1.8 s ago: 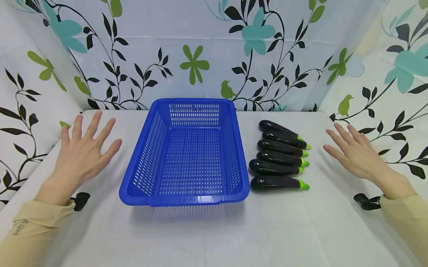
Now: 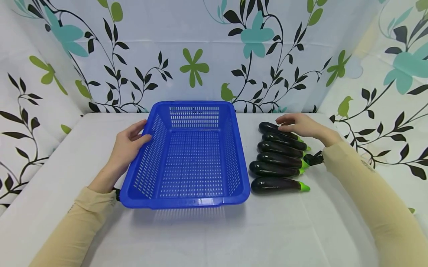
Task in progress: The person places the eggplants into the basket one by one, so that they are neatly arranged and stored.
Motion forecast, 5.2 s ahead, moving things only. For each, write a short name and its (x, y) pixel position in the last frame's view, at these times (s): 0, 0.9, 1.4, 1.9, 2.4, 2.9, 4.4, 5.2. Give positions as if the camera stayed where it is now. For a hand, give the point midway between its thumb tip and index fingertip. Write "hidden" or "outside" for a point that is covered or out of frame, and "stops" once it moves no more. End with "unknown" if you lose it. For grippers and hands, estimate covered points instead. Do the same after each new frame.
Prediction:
dark purple eggplant with green stem: (280, 131) (279, 131) (280, 130) (279, 127) (275, 120) (267, 112) (234, 100) (204, 106)
right hand: (274, 125) (269, 128) (269, 126) (268, 122) (264, 114) (255, 107) (223, 96) (191, 102)

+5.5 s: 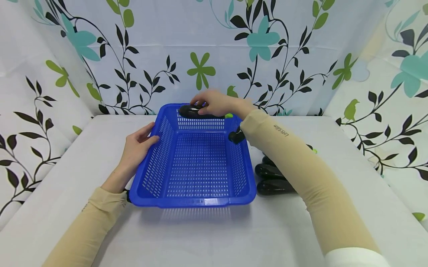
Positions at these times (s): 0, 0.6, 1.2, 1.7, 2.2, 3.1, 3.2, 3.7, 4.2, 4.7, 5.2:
dark purple eggplant with green stem: (203, 113) (200, 126) (200, 134) stops
right hand: (191, 109) (188, 123) (189, 131) (189, 129) (188, 123) (222, 90) (227, 89) (257, 99) (276, 122) (279, 133) (280, 136)

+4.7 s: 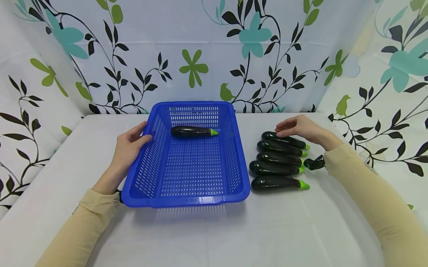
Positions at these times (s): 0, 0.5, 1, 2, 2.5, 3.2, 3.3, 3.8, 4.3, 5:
dark purple eggplant with green stem: (284, 139) (284, 140) (284, 140) (284, 139) (283, 137) (277, 133) (275, 132) (270, 127) (266, 121) (253, 116)
right hand: (273, 130) (273, 133) (273, 135) (272, 135) (271, 132) (265, 128) (264, 127) (259, 122) (254, 116) (242, 111)

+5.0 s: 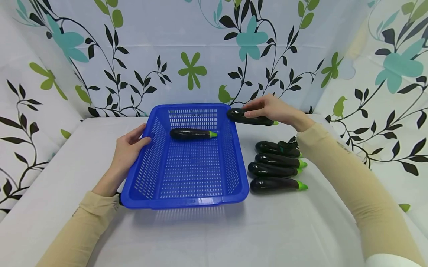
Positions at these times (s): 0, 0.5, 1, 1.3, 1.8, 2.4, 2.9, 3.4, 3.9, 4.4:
dark purple eggplant with green stem: (251, 117) (239, 117) (229, 118) (217, 117) (199, 116) (187, 126) (187, 134) (188, 139) stops
right hand: (240, 112) (228, 112) (216, 114) (204, 113) (186, 113) (173, 122) (173, 130) (174, 135) stops

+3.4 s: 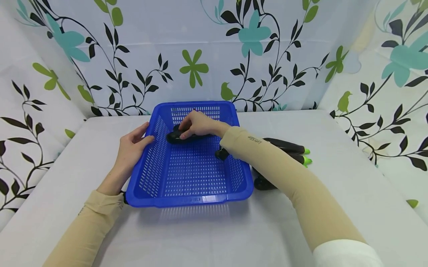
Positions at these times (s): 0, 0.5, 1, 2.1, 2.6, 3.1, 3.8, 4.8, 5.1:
right hand: (176, 134) (177, 135) (179, 134) (179, 118) (205, 105) (243, 112) (272, 132) (281, 141) (281, 143)

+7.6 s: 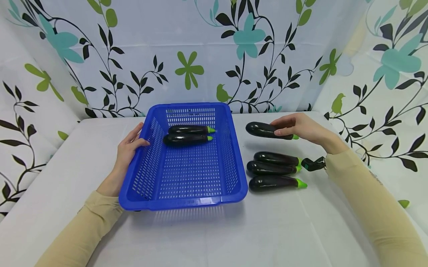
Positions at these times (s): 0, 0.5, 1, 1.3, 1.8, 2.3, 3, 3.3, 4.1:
dark purple eggplant with green stem: (270, 131) (256, 122) (245, 121) (236, 123) (224, 123) (213, 122) (192, 115) (181, 114) (178, 132)
right hand: (269, 129) (255, 120) (244, 119) (235, 120) (222, 121) (212, 118) (191, 111) (181, 112) (175, 128)

